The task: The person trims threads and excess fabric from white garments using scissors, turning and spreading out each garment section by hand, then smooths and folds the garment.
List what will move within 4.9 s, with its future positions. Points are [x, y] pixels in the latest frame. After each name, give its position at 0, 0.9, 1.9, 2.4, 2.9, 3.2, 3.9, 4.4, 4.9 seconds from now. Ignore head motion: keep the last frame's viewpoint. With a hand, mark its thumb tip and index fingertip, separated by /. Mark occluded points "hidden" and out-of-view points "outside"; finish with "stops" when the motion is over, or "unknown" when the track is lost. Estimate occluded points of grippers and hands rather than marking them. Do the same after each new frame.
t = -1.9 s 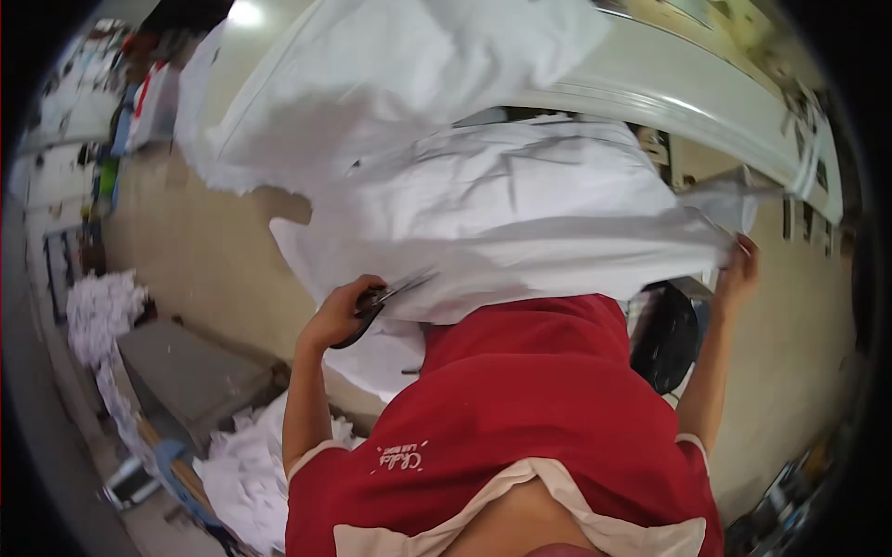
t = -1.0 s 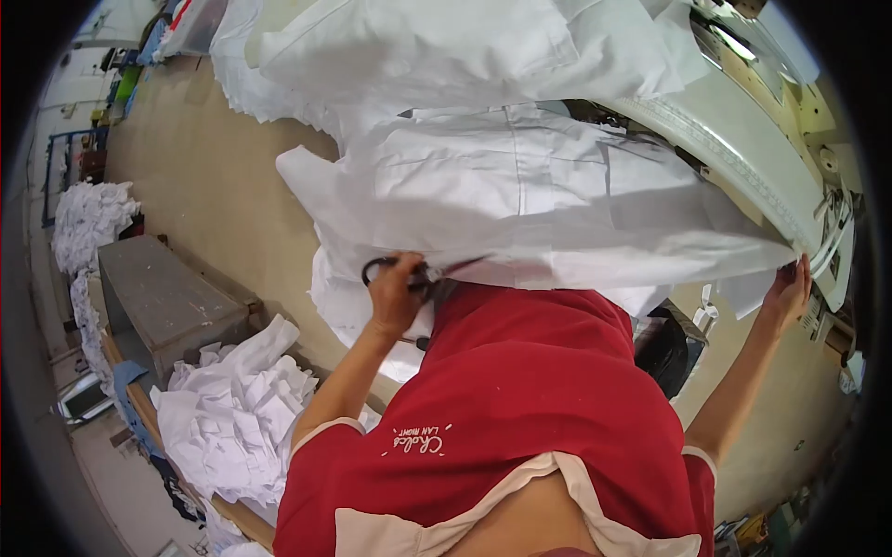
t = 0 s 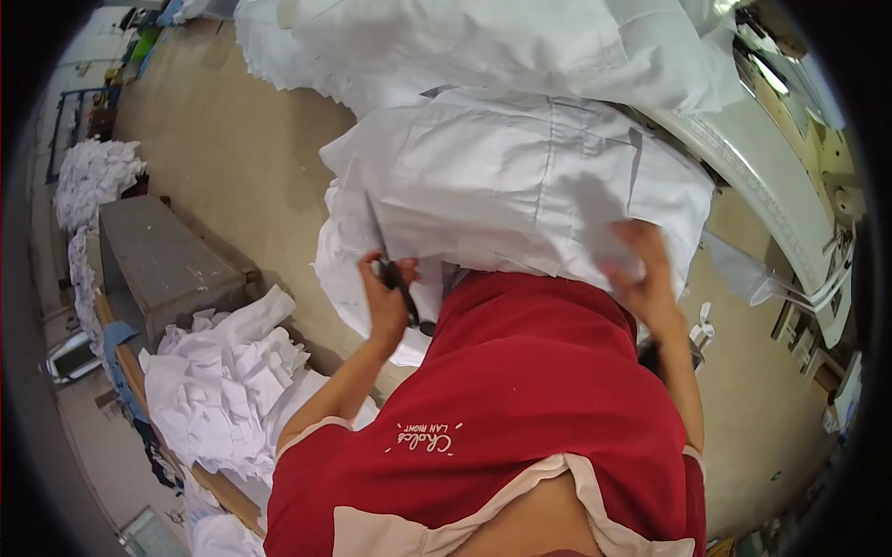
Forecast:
black-handled scissors: [389, 270] [794, 86] hidden hidden [281, 226] [381, 295] [303, 321] [418, 130] [419, 134]
white garment panel: [523, 188] [675, 194] [764, 249] [589, 148] [582, 153] [558, 326] [386, 237] [604, 219] [604, 219]
right hand: [613, 266]/[617, 228] [759, 84]/[768, 31] unknown

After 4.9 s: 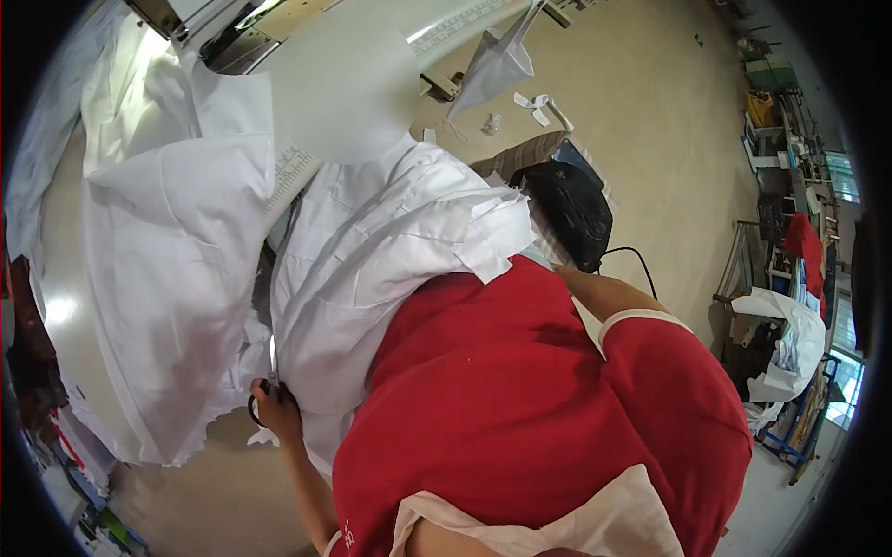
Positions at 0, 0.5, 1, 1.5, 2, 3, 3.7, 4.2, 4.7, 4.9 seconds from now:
black-handled scissors: [273, 386] [278, 385] [277, 382] [272, 383] [284, 435] [189, 513] [286, 406] [319, 297] [319, 316] [154, 361]
white garment panel: [383, 251] [383, 251] [383, 251] [383, 251] [335, 330] [326, 441] hidden hidden hidden hidden
white garment panel: [174, 278] [174, 278] [174, 278] [174, 278] [174, 278] [247, 349] [368, 302] [376, 320] [374, 314] [343, 340]
left hand: [278, 385]/[261, 379] [284, 385]/[266, 376] [282, 382]/[266, 371] [276, 383]/[259, 376] [285, 421]/[265, 432] [192, 513]/[172, 516] [303, 403]/[269, 394] [314, 316]/[313, 267] [309, 339]/[302, 305] [157, 372]/[130, 346]
right hand: [533, 278]/[531, 273] [540, 291]/[540, 287] [528, 281]/[530, 276] [517, 229]/[518, 225] [439, 205]/[413, 181] [402, 288]/[398, 279] [429, 184]/[412, 156] [367, 254]/[365, 257] [394, 229]/[391, 215] [381, 184]/[355, 171]

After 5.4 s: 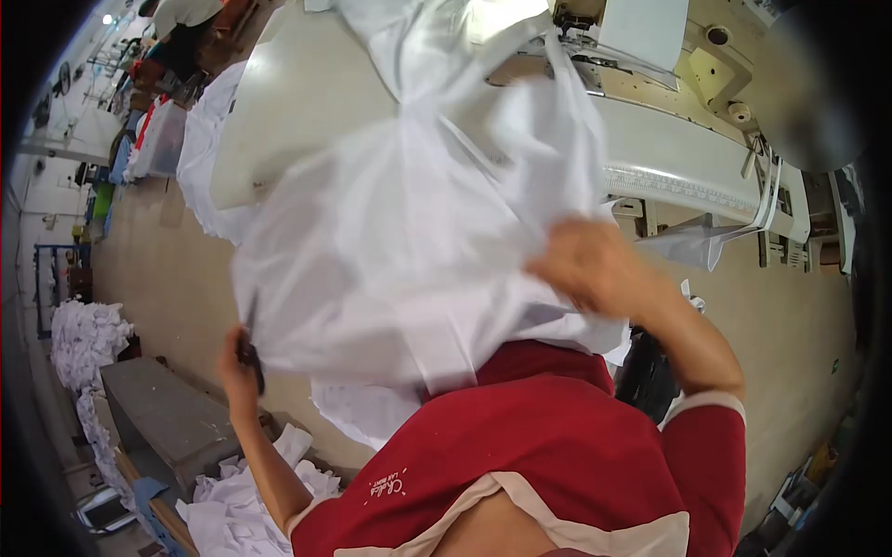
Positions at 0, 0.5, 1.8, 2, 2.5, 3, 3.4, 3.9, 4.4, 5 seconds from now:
black-handled scissors: [249, 348] [380, 317] [211, 258] [206, 341] [359, 284] [460, 229] [333, 151] [255, 338] [338, 309] [481, 221]
white garment panel: [411, 258] [484, 296] [462, 288] hidden hidden hidden hidden hidden hidden hidden
white garment panel: [418, 42] [418, 42] [394, 140] [420, 266] [483, 301] [472, 298] [468, 284] hidden hidden hidden
white garment panel: hidden hidden hidden [424, 103] [424, 103] [424, 103] [424, 103] [424, 221] [477, 304] [465, 308]
left hand: [242, 349]/[240, 326] [379, 323]/[388, 294] [192, 239]/[191, 227] [193, 323]/[195, 307] [351, 296]/[360, 264] [441, 234]/[466, 217] [318, 156]/[331, 123] [252, 343]/[253, 316] [330, 318]/[342, 282] [468, 221]/[488, 216]
right hand: [559, 279]/[538, 267] [572, 251]/[571, 221] [529, 119]/[503, 101] [618, 317]/[589, 305] [541, 241]/[536, 227] [516, 263]/[513, 258] [589, 224]/[584, 202] [618, 256]/[606, 247] [577, 240]/[580, 207] [537, 266]/[535, 265]

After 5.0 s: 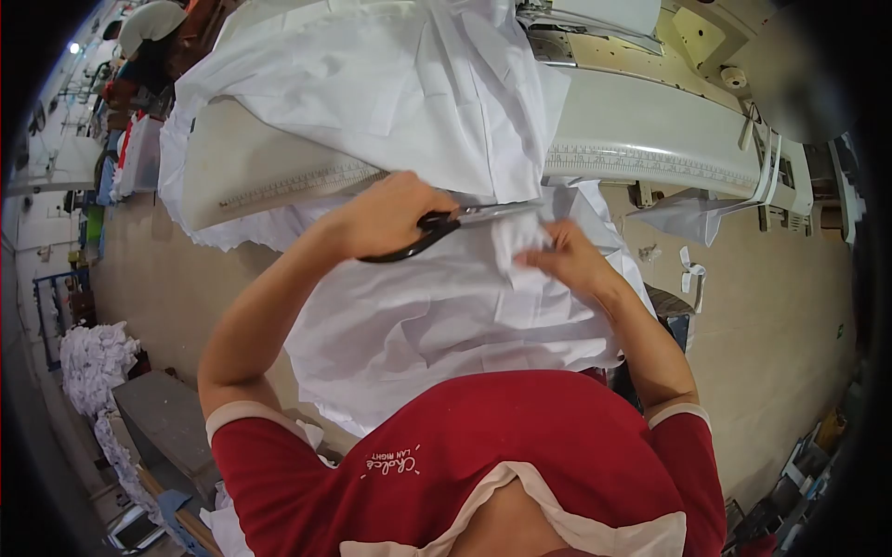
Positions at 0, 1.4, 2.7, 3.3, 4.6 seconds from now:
black-handled scissors: [449, 220] [367, 241] [452, 230] [231, 198] [443, 226]
white garment panel: [404, 91] [448, 305] [449, 303] [430, 290] hidden
white garment panel: hidden [346, 106] [346, 106] [324, 108] [456, 309]
left hand: [434, 222]/[456, 213] [361, 249]/[377, 212] [442, 235]/[454, 222] [228, 205]/[218, 183] [424, 231]/[450, 217]
right hand: [516, 260]/[514, 257] [477, 200]/[496, 188] [500, 243]/[516, 257] [499, 79]/[463, 56] [511, 230]/[508, 221]

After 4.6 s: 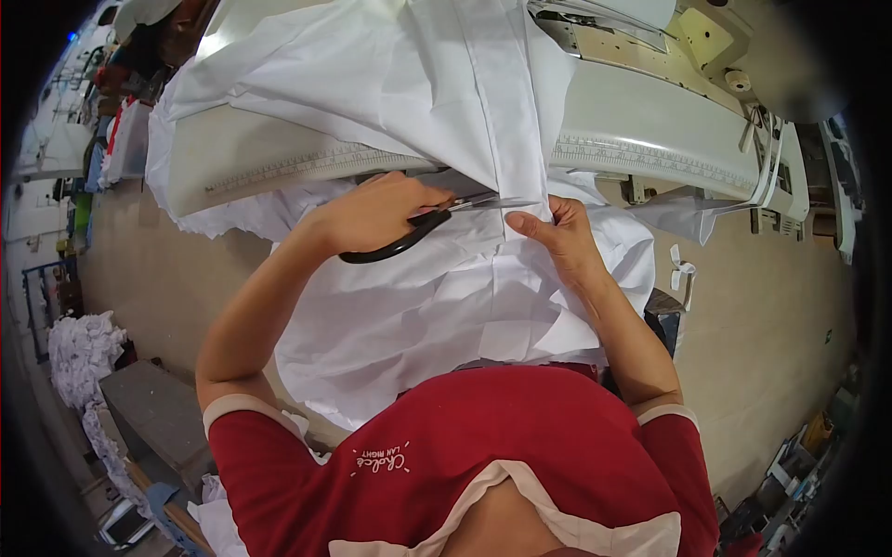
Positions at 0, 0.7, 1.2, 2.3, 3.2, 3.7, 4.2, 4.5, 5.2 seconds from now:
black-handled scissors: [439, 213] [457, 227] [267, 120] [307, 292] [444, 189] [398, 144] [253, 239] [266, 369] [368, 221]
white garment panel: [453, 299] [453, 297] [423, 290] hidden hidden hidden hidden hidden hidden
white garment panel: [411, 77] [411, 77] [411, 77] [453, 286] [444, 296] [441, 282] [429, 276] hidden hidden
white garment panel: hidden hidden hidden [369, 39] [369, 39] [369, 39] [342, 108] [394, 235] [432, 306]
left hand: [419, 217]/[447, 205] [440, 235]/[447, 226] [262, 131]/[266, 94] [303, 295]/[312, 258] [417, 199]/[459, 179] [379, 167]/[404, 136] [248, 243]/[242, 222] [265, 368]/[267, 347] [363, 225]/[381, 198]
right hand: [509, 219]/[506, 211] [505, 239]/[503, 232] [599, 148]/[587, 114] [533, 195]/[536, 184] [501, 224]/[495, 234] [526, 217]/[540, 209] [496, 71]/[455, 44] [582, 253]/[543, 238] [476, 200]/[474, 198]

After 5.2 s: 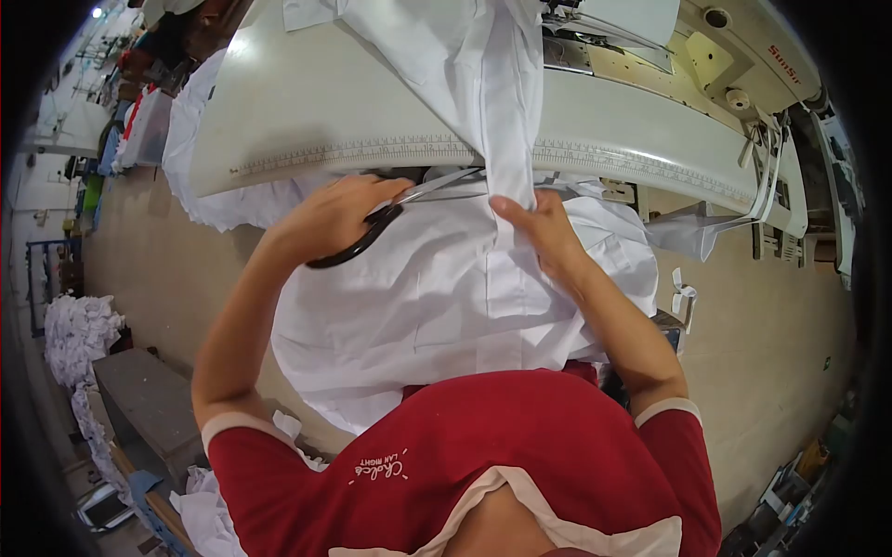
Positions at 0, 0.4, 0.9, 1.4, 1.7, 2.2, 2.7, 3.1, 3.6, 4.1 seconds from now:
black-handled scissors: [390, 209] [456, 213] [364, 55] [270, 327] [370, 346] [425, 191] [474, 193] [374, 126] [273, 269] [330, 347]
white garment panel: [446, 292] [462, 296] [432, 260] hidden hidden hidden hidden hidden hidden hidden
white garment panel: [446, 63] [446, 63] [438, 49] [412, 213] [467, 276] [447, 290] [456, 291] [447, 264] [497, 267] hidden
white garment panel: hidden hidden hidden [420, 53] [420, 53] [420, 53] [420, 53] [420, 53] [370, 121] [458, 275]
left hand: [386, 212]/[404, 189] [438, 213]/[454, 208] [358, 59]/[364, 37] [266, 346]/[274, 311] [359, 355]/[378, 338] [411, 205]/[436, 187] [460, 198]/[489, 184] [371, 129]/[387, 95] [271, 271]/[274, 250] [320, 358]/[341, 343]
right hand: [493, 198]/[489, 199] [504, 239]/[504, 238] [552, 227]/[535, 202] [577, 217]/[551, 208] [613, 357]/[599, 345] [505, 201]/[502, 197] [511, 211]/[508, 202] [566, 216]/[567, 202] [508, 95]/[483, 77] [605, 323]/[599, 311]

